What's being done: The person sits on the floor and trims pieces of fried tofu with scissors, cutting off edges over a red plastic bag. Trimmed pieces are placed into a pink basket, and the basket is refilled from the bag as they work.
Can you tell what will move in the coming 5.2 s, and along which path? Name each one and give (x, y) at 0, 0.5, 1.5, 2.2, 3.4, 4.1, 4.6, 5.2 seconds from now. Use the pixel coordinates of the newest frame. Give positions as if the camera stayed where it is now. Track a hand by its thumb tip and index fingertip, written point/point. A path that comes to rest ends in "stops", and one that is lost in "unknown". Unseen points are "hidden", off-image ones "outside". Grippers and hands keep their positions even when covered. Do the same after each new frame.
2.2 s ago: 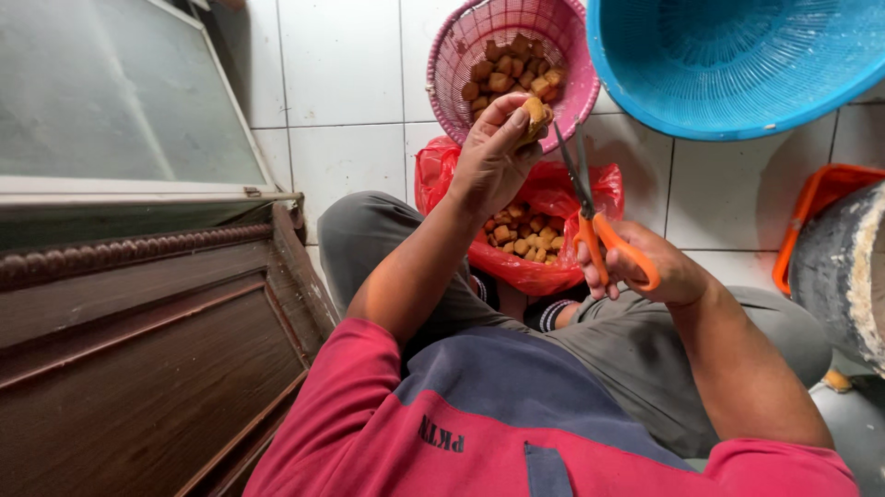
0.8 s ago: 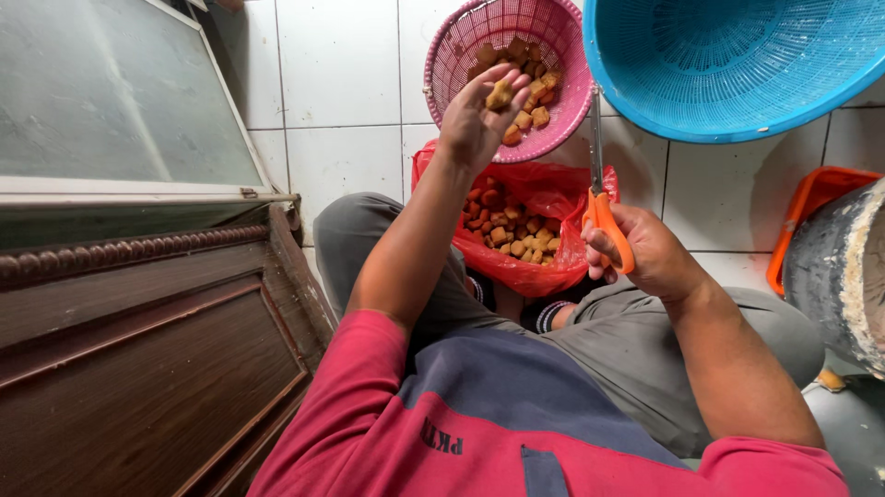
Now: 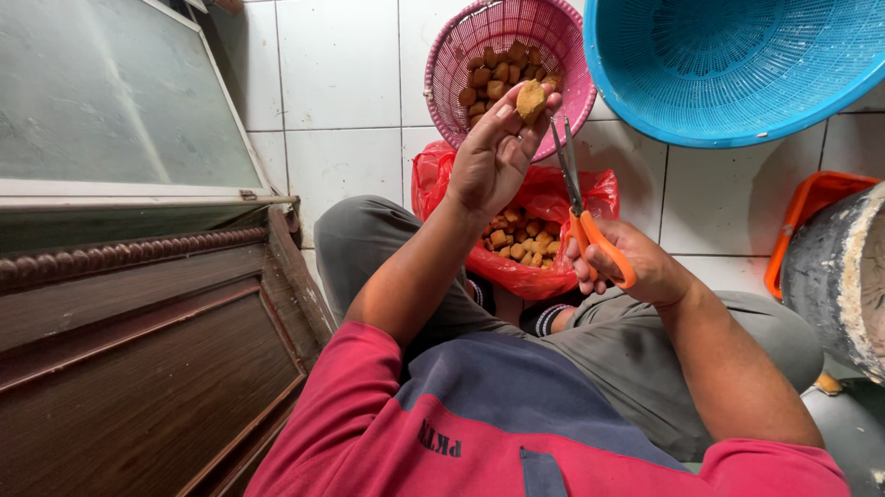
orange-handled scissors: (579, 215) (573, 218) (686, 157) (665, 157) (570, 209) (655, 166) (662, 171) (633, 170)
left hand: (513, 112)/(527, 84) (519, 119)/(526, 90) (505, 112)/(501, 108) (510, 214)/(505, 207) (527, 127)/(537, 93) (534, 153)/(522, 152) (555, 210)/(538, 196) (523, 225)/(515, 214)
right hand: (589, 248)/(573, 253) (582, 253)/(568, 258) (661, 197)/(648, 192) (642, 204)/(630, 196) (598, 243)/(567, 248) (643, 206)/(625, 211) (642, 215)/(628, 216) (618, 211)/(610, 214)

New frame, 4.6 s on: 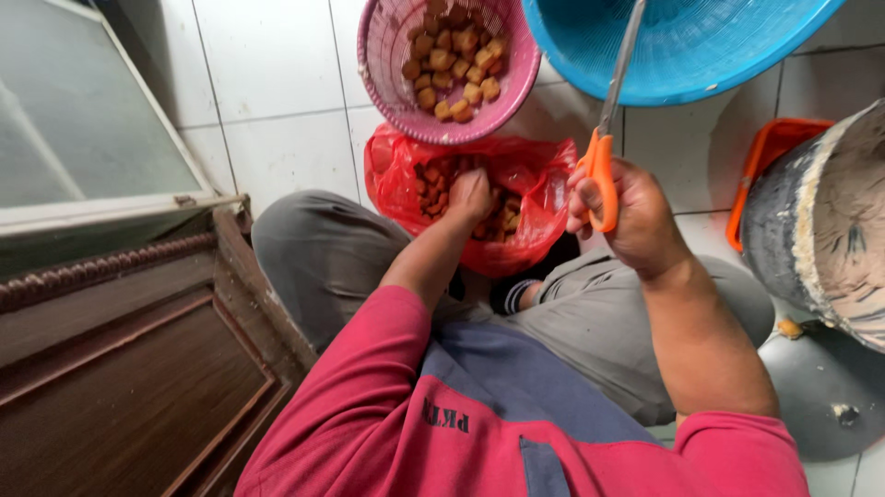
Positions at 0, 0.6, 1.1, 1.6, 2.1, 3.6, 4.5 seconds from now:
orange-handled scissors: (603, 135) (576, 135) (572, 135) (581, 129) (572, 142) (548, 143) (541, 158)
handful of fried tofu cubes: hidden hidden hidden hidden (500, 124) (448, 64) (470, 94)
left hand: (513, 181)/(494, 167) (482, 199)/(474, 188) (469, 198)/(466, 189) (475, 186)/(477, 180) (515, 125)/(516, 125) (444, 56)/(456, 43) (466, 80)/(479, 48)
right hand: (586, 185)/(574, 186) (564, 181)/(559, 184) (558, 184)/(554, 186) (564, 175)/(562, 184) (580, 194)/(553, 188) (543, 186)/(535, 195) (544, 198)/(533, 202)

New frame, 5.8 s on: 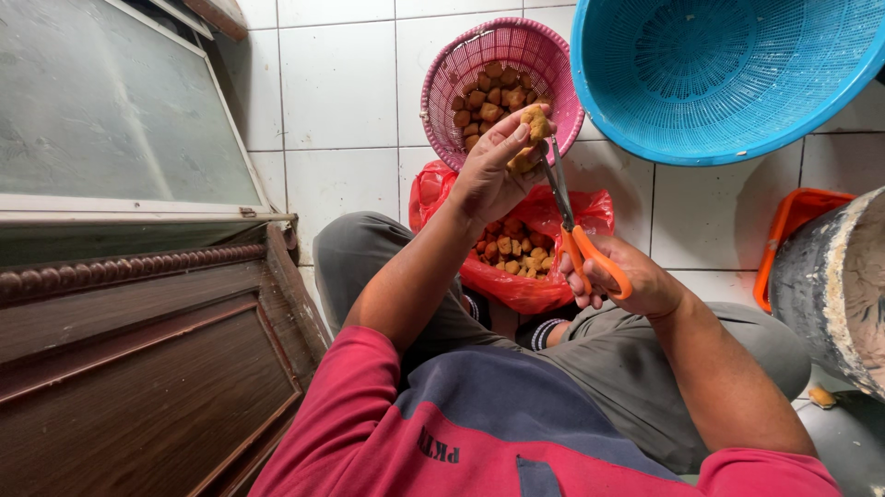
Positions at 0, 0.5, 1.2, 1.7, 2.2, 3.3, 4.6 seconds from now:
orange-handled scissors: (570, 228) (575, 220) (587, 207) (574, 220) (568, 226) (594, 213) (649, 179)
handful of fried tofu cubes: (530, 138) (550, 159) (534, 123) (533, 125) (537, 125) (524, 108) hidden
left hand: (523, 126)/(543, 104) (550, 163)/(565, 137) (518, 117)/(538, 99) (520, 120)/(533, 101) (520, 121)/(539, 103) (523, 111)/(507, 73) (533, 263)/(543, 244)
right hand: (590, 263)/(567, 265) (580, 253)/(570, 258) (587, 240)/(576, 245) (585, 253)/(568, 259) (583, 257)/(565, 266) (589, 251)/(581, 254) (630, 219)/(620, 220)

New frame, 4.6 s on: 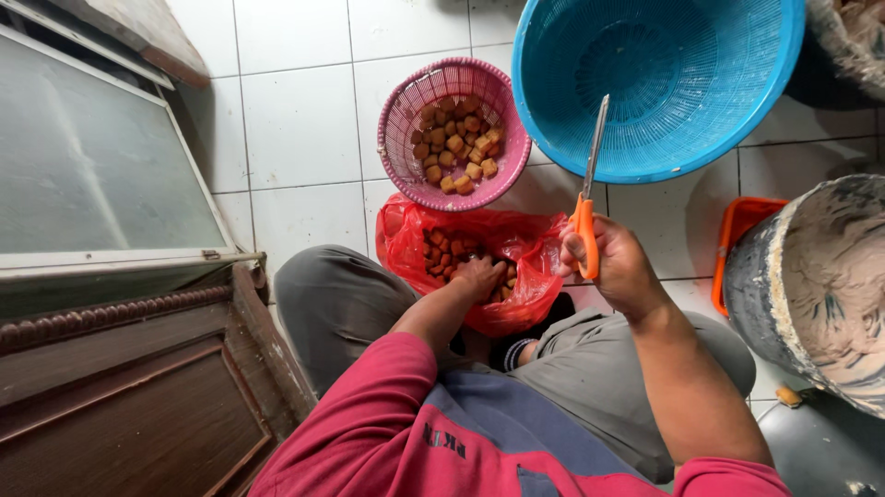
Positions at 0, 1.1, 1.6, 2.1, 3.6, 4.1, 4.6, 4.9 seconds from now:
orange-handled scissors: (585, 199) (575, 197) (575, 198) (512, 254) (541, 224) (524, 245) (518, 254) (519, 252)
handful of fried tofu cubes: hidden (524, 229) (509, 224) (464, 187) (438, 163) (461, 173) stops
left hand: (498, 284)/(507, 265) (519, 239)/(540, 209) (506, 210)/(516, 201) (452, 162)/(471, 161) (436, 151)/(436, 121) (448, 153)/(470, 128) (452, 166)/(479, 138) (450, 161)/(468, 144)
right hand: (571, 237)/(564, 239) (537, 240)/(546, 220) (542, 244)/(544, 230) (534, 287)/(517, 293) (536, 262)/(535, 267) (526, 281)/(522, 284) stops

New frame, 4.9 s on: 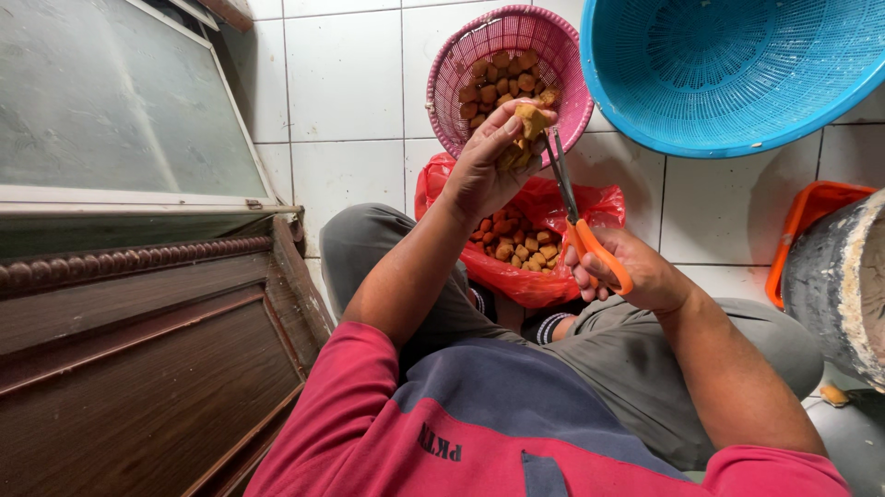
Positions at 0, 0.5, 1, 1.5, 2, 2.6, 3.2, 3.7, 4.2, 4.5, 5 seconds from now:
orange-handled scissors: (575, 222) (576, 227) (636, 196) (657, 184) (571, 226) (579, 220) (601, 190) (591, 210) (592, 214) (583, 224) (571, 237)
handful of fried tofu cubes: (524, 134) (509, 135) (573, 189) (594, 194) (526, 137) (543, 152) (501, 126) (538, 138) (540, 146) (531, 145) (524, 150)
left hand: (513, 118)/(534, 101) (482, 103)/(530, 103) (582, 186)/(590, 180) (584, 200)/(598, 178) (513, 122)/(529, 100) (535, 144)/(551, 117) (496, 89)/(487, 68) (527, 134)/(549, 96) (532, 141)/(549, 112) (513, 131)/(535, 105) (512, 143)/(522, 117)
right hand: (586, 258)/(573, 262) (589, 264)/(574, 267) (581, 226)/(606, 198) (600, 214)/(618, 199) (585, 260)/(568, 264) (598, 252)/(574, 261) (590, 230)/(585, 237) (590, 249)/(581, 250) (596, 255)/(582, 253) (591, 265)/(576, 263) (581, 279)/(570, 277)

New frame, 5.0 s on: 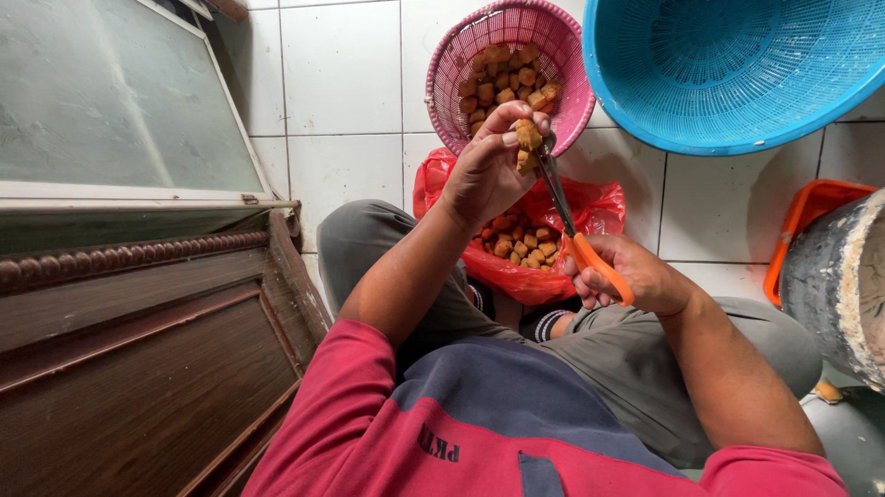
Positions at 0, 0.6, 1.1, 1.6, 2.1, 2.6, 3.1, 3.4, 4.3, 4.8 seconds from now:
orange-handled scissors: (573, 233) (581, 221) (591, 207) (578, 224) (574, 224) (584, 220) (712, 173) (705, 176) (662, 165) (641, 180)
handful of fried tofu cubes: (527, 145) (547, 154) (531, 110) (535, 114) (538, 118) (561, 156) hidden hidden hidden hidden
left hand: (515, 137)/(526, 111) (552, 155)/(557, 94) (516, 110)/(531, 83) (522, 118)/(535, 97) (522, 125)/(527, 106) (552, 161)/(558, 141) (529, 197)/(517, 190) (516, 234)/(504, 227) (523, 227)/(514, 224) (548, 140)/(567, 138)
right hand: (583, 277)/(570, 274) (583, 256)/(580, 260) (588, 246)/(582, 247) (584, 260)/(573, 261) (586, 259)/(571, 263) (593, 260)/(580, 262) (694, 221)/(670, 223) (686, 223)/(665, 219) (638, 208)/(629, 209) (614, 228)/(610, 216)

